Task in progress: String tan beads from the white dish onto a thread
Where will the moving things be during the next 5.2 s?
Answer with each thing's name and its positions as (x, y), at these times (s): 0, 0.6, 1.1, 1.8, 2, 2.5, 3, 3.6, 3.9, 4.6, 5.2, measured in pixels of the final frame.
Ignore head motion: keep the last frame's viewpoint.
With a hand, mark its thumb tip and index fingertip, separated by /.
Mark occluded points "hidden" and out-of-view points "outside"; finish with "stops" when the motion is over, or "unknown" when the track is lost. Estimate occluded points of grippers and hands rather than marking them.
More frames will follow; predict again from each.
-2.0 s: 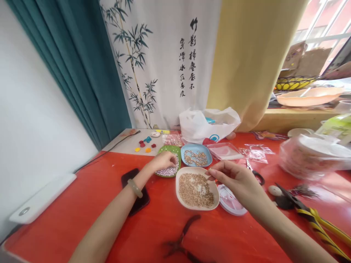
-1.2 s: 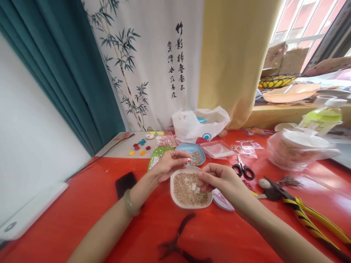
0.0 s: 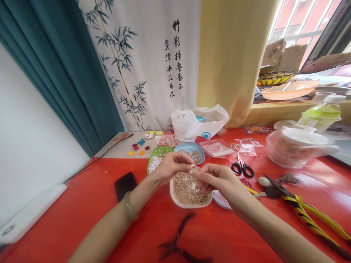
thin thread with strung beads: (194, 169) (198, 165) (205, 159) (198, 166) (195, 168) stops
left hand: (193, 168)/(192, 163) (189, 182)/(191, 181) (195, 197)/(195, 198) (189, 161)/(188, 160) (190, 161)/(188, 160) stops
right hand: (193, 173)/(201, 181) (197, 166)/(200, 172) (203, 161)/(205, 166) (196, 167)/(201, 174) (194, 170)/(198, 177) stops

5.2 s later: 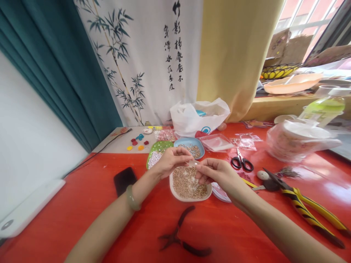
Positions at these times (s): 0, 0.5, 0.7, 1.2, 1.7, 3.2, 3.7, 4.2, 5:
left hand: (192, 158)/(190, 157) (192, 160)/(191, 157) (192, 163)/(191, 158) (190, 158)/(190, 155) (191, 158)/(190, 153) (192, 159)/(191, 154) (188, 153)/(188, 154) (168, 159)/(171, 157) (184, 151)/(184, 148)

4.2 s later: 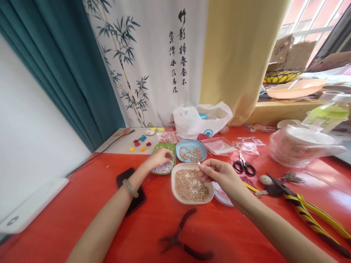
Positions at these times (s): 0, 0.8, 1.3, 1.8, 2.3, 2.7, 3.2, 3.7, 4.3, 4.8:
white pearl bead: hidden (187, 152) (193, 158) (194, 159) (195, 160) (195, 161) (194, 159) (192, 158) (193, 160) (196, 163)
left hand: (170, 161)/(173, 159) (187, 154)/(186, 150) (192, 159)/(192, 155) (194, 160)/(194, 157) (194, 162)/(194, 159) (194, 162)/(194, 159) (194, 160)/(193, 157) (193, 161)/(191, 156) (195, 162)/(191, 157) (196, 163)/(194, 161)

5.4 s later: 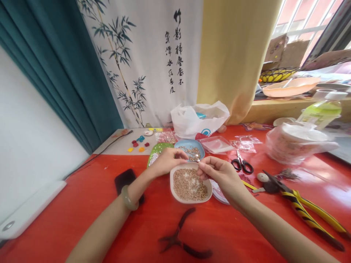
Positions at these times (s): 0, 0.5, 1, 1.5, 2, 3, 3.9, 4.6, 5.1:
thin thread with strung beads: (198, 159) (209, 155) (201, 158) (195, 163) (195, 163) (194, 163) (196, 160) (197, 160) (194, 164)
left hand: (188, 162)/(188, 160) (187, 184)/(190, 185) (192, 157)/(192, 158) (192, 155)/(192, 155) (192, 156)/(192, 156) (193, 155)/(191, 156) (168, 161)/(171, 160) (173, 156)/(174, 156) (183, 151)/(182, 147)
right hand: (198, 162)/(200, 169) (207, 158)/(208, 163) (201, 160)/(202, 167) (195, 166)/(198, 173) (195, 166)/(198, 173) (194, 166)/(196, 170) (196, 164)/(198, 167) (197, 164)/(198, 167) (193, 169)/(197, 175)

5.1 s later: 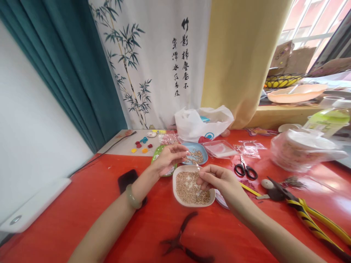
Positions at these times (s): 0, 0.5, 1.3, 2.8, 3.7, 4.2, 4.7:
left hand: (187, 154)/(186, 150) (190, 156)/(189, 153) (191, 157)/(190, 153) (184, 188)/(188, 188) (191, 157)/(191, 156) stops
right hand: (197, 172)/(201, 178) (196, 176)/(199, 184) (198, 175)/(200, 182) (201, 167)/(203, 171) (196, 174)/(200, 182) stops

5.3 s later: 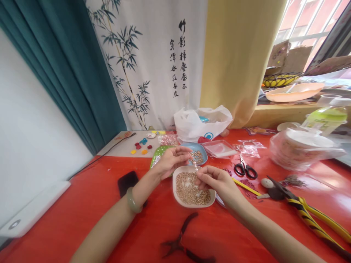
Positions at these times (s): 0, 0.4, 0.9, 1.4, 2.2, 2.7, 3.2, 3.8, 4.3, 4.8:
thin thread with strung beads: (196, 167) (198, 166) (202, 162) (201, 161) (199, 163) (195, 170) (194, 169) (195, 170) (194, 167) (196, 166)
white pearl bead: hidden hidden hidden hidden (178, 155) (188, 155) (188, 156) (190, 158) (189, 158) (192, 162)
left hand: (190, 156)/(190, 151) (192, 180)/(194, 179) (166, 158)/(168, 157) (173, 162)/(176, 161) (180, 157)/(180, 157) (189, 156)/(188, 153) (189, 155)/(187, 154) (190, 159)/(189, 155) (190, 159)/(188, 152) (192, 165)/(191, 155)
right hand: (195, 173)/(199, 179) (198, 170)/(200, 175) (202, 166)/(204, 171) (201, 166)/(203, 172) (199, 169)/(201, 176) (196, 176)/(200, 183) (195, 177)/(200, 184) (195, 175)/(200, 183) (196, 174)/(200, 180) (196, 174)/(199, 176)

